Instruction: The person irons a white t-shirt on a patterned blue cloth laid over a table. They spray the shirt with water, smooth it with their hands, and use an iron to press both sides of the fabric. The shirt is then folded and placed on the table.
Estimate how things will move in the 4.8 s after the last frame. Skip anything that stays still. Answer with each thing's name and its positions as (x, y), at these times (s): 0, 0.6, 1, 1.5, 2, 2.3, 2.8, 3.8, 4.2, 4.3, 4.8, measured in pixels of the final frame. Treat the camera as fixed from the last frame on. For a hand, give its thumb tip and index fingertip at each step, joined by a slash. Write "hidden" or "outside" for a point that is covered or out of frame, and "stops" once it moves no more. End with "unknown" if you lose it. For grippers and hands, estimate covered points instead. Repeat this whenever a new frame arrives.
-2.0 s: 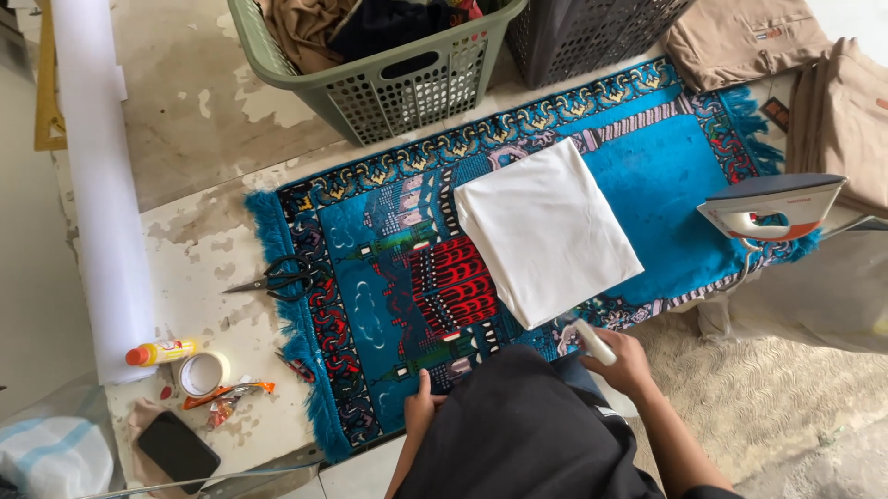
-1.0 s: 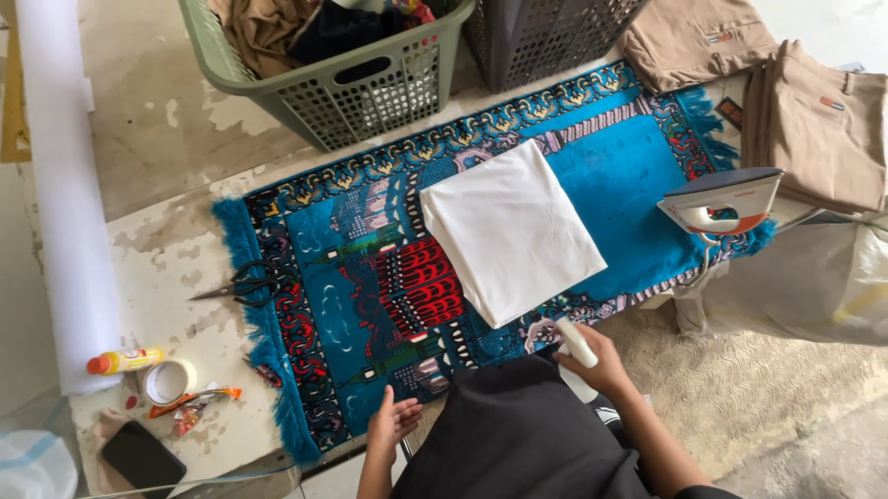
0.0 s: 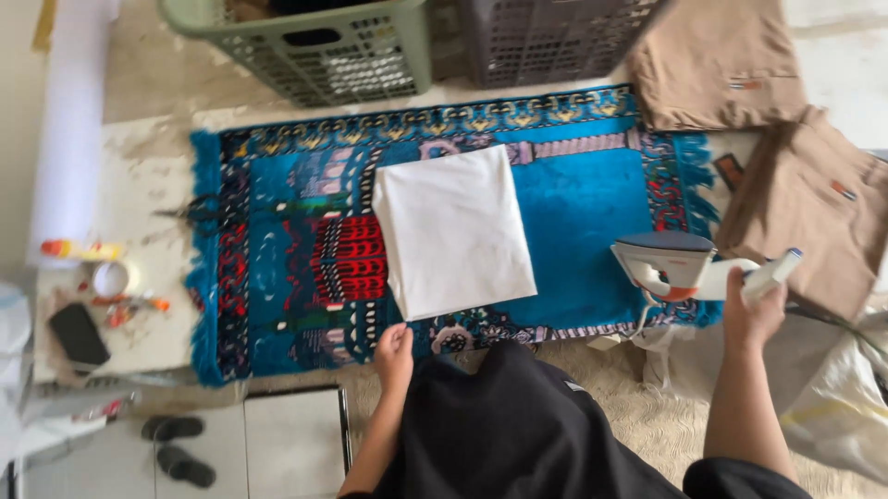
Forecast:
white and orange iron: (665, 268) (670, 267) (589, 262) (426, 271) (417, 275) (419, 283) (430, 292) (511, 261) (544, 270) (553, 272) (492, 265)
left hand: (407, 329)/(404, 324) (415, 309)/(413, 315) (416, 311)/(415, 314) (409, 321)/(412, 320) (374, 310)/(374, 298) (360, 319)/(353, 289) (385, 318)/(376, 285) (419, 327)/(416, 294) (417, 326)/(416, 294) (417, 328)/(418, 296) (416, 339)/(422, 310)
right hand: (736, 270)/(774, 267) (660, 287)/(691, 272) (592, 258)/(600, 261) (417, 260)/(432, 265) (410, 264)/(428, 267) (413, 270)/(432, 273) (425, 280)/(442, 285) (512, 248)/(525, 255) (552, 249)/(560, 257) (561, 253)/(568, 260) (486, 254)/(496, 259)

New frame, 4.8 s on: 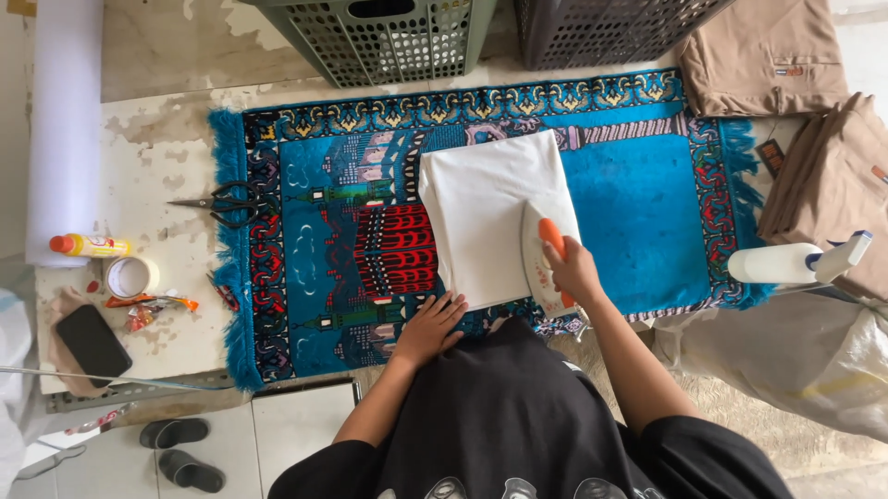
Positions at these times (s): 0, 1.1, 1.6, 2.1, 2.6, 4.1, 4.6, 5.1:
white and orange iron: (548, 256) (536, 238) (557, 296) (493, 259) (518, 288) (513, 290) (543, 243) (516, 175)
left hand: (465, 333)/(471, 304) (442, 337)/(428, 300) (440, 338)/(427, 302) (440, 337)/(425, 300) (443, 339)/(428, 301) (460, 308)/(457, 317) (477, 305)/(463, 274) (477, 313)/(457, 274)
right hand: (544, 245)/(551, 250) (526, 238)/(535, 231) (536, 315)/(545, 301) (477, 271)/(487, 259) (505, 297)/(517, 290) (500, 303)/(512, 293) (535, 259)/(547, 245) (505, 178)/(513, 162)

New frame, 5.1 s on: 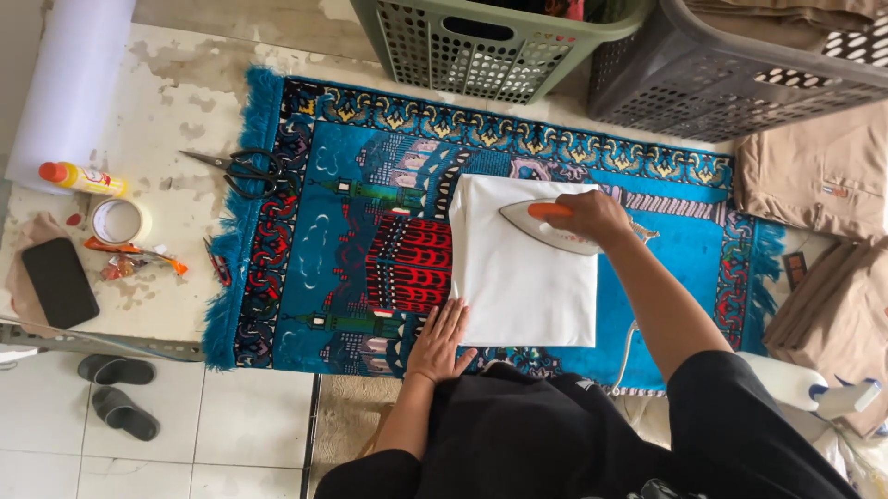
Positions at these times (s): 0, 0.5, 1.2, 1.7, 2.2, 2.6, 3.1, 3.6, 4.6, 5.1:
white and orange iron: (555, 223) (560, 199) (529, 200) (514, 206) (518, 232) (516, 205) (599, 187) (582, 264) (633, 238) (533, 279)
left hand: (478, 350)/(469, 306) (474, 349)/(467, 305) (473, 348)/(467, 305) (472, 350)/(466, 307) (473, 351)/(466, 309) (473, 350)/(465, 309) (473, 350)/(465, 308) (475, 349)/(466, 308) (475, 349)/(466, 308) (460, 349)/(460, 311)
right hand: (544, 224)/(555, 208) (552, 199)/(557, 187) (516, 198)/(527, 184) (502, 205)/(512, 193) (510, 243)/(516, 231) (503, 209)/(510, 195) (584, 165)/(603, 157) (576, 239)/(592, 240) (634, 217)/(650, 224) (538, 260)/(547, 262)

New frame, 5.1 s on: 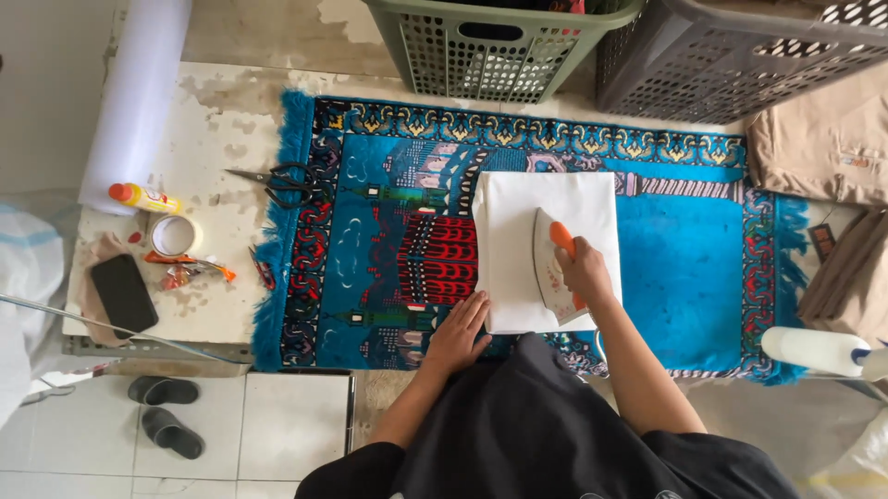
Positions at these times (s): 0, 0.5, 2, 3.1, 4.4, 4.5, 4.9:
white folded t-shirt: (534, 249) (534, 249) (534, 249) (534, 249) (548, 295) (544, 306) (523, 322)
white and orange iron: (558, 265) (502, 209) (534, 252) (758, 330) stops
left hand: (493, 335)/(490, 298) (444, 323)/(443, 290) (433, 348)/(426, 321) (508, 304)/(499, 305) (487, 268)/(495, 273) (490, 265)/(496, 270) (466, 305)/(462, 299)
right hand: (561, 246)/(569, 248) (504, 189)/(520, 195) (518, 242)/(536, 236) (734, 333)/(749, 332) (583, 385)/(548, 356) (592, 401)/(551, 370) (624, 407)/(612, 378)

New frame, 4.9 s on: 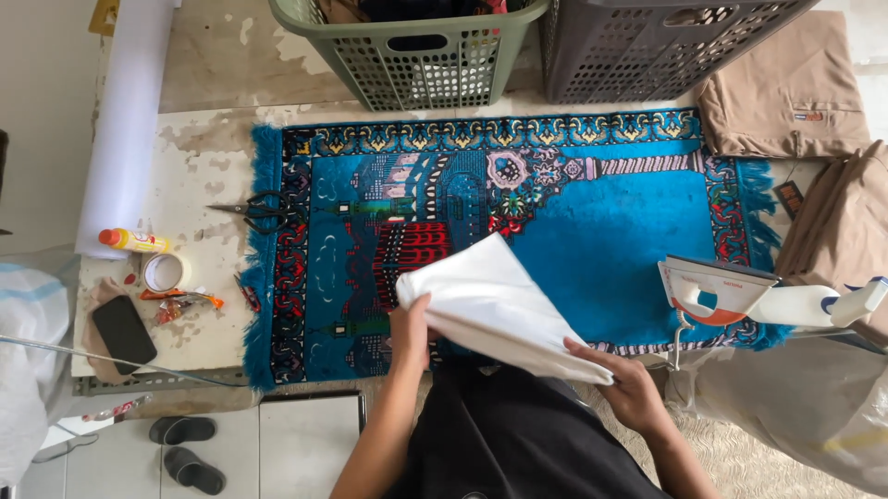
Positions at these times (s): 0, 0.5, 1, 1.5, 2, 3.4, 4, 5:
white folded t-shirt: (495, 310) (520, 289) (516, 277) (516, 277) (520, 284) (527, 254) (511, 253) (511, 253)
left hand: (428, 296)/(428, 293) (431, 226)/(388, 211) (466, 322)/(448, 319) (445, 321)/(432, 322) (454, 326)/(442, 322) (453, 288)/(432, 264) (481, 314)/(474, 284) (470, 336)/(464, 308)
right hand: (583, 373)/(570, 347) (601, 242)/(622, 231) (575, 322)/(598, 322) (578, 326)/(594, 326) (589, 334)/(595, 314) (604, 245)/(606, 240) (542, 294)/(542, 264) (730, 379)/(762, 364)

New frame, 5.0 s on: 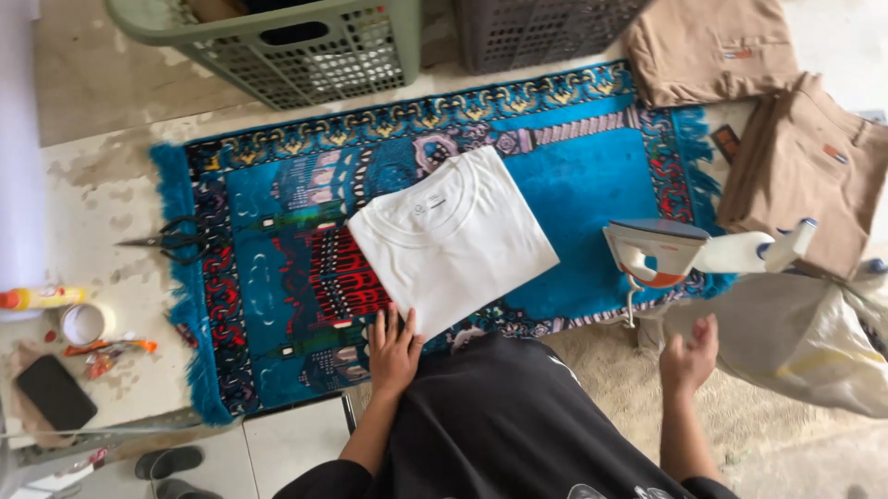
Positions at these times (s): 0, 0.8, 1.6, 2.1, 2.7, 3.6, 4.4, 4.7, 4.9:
white spray bottle: (746, 252) (757, 333) (528, 364) (513, 337) (456, 349) (522, 316) (734, 265) (725, 246) (727, 246)
left hand: (423, 336)/(412, 308) (423, 334)/(423, 334) (427, 337)/(426, 333) (426, 342)/(422, 334) (428, 342)/(426, 332) (425, 330)/(423, 332) (419, 333)/(413, 335) (419, 335)/(418, 340) (416, 333)/(418, 341)
right hand: (679, 337)/(707, 317) (786, 316)/(820, 303) (509, 351)/(515, 335) (499, 318)/(502, 305) (437, 341)/(441, 322) (514, 288)/(522, 285) (756, 247)/(790, 246) (706, 237)/(766, 228) (690, 275)/(732, 279)

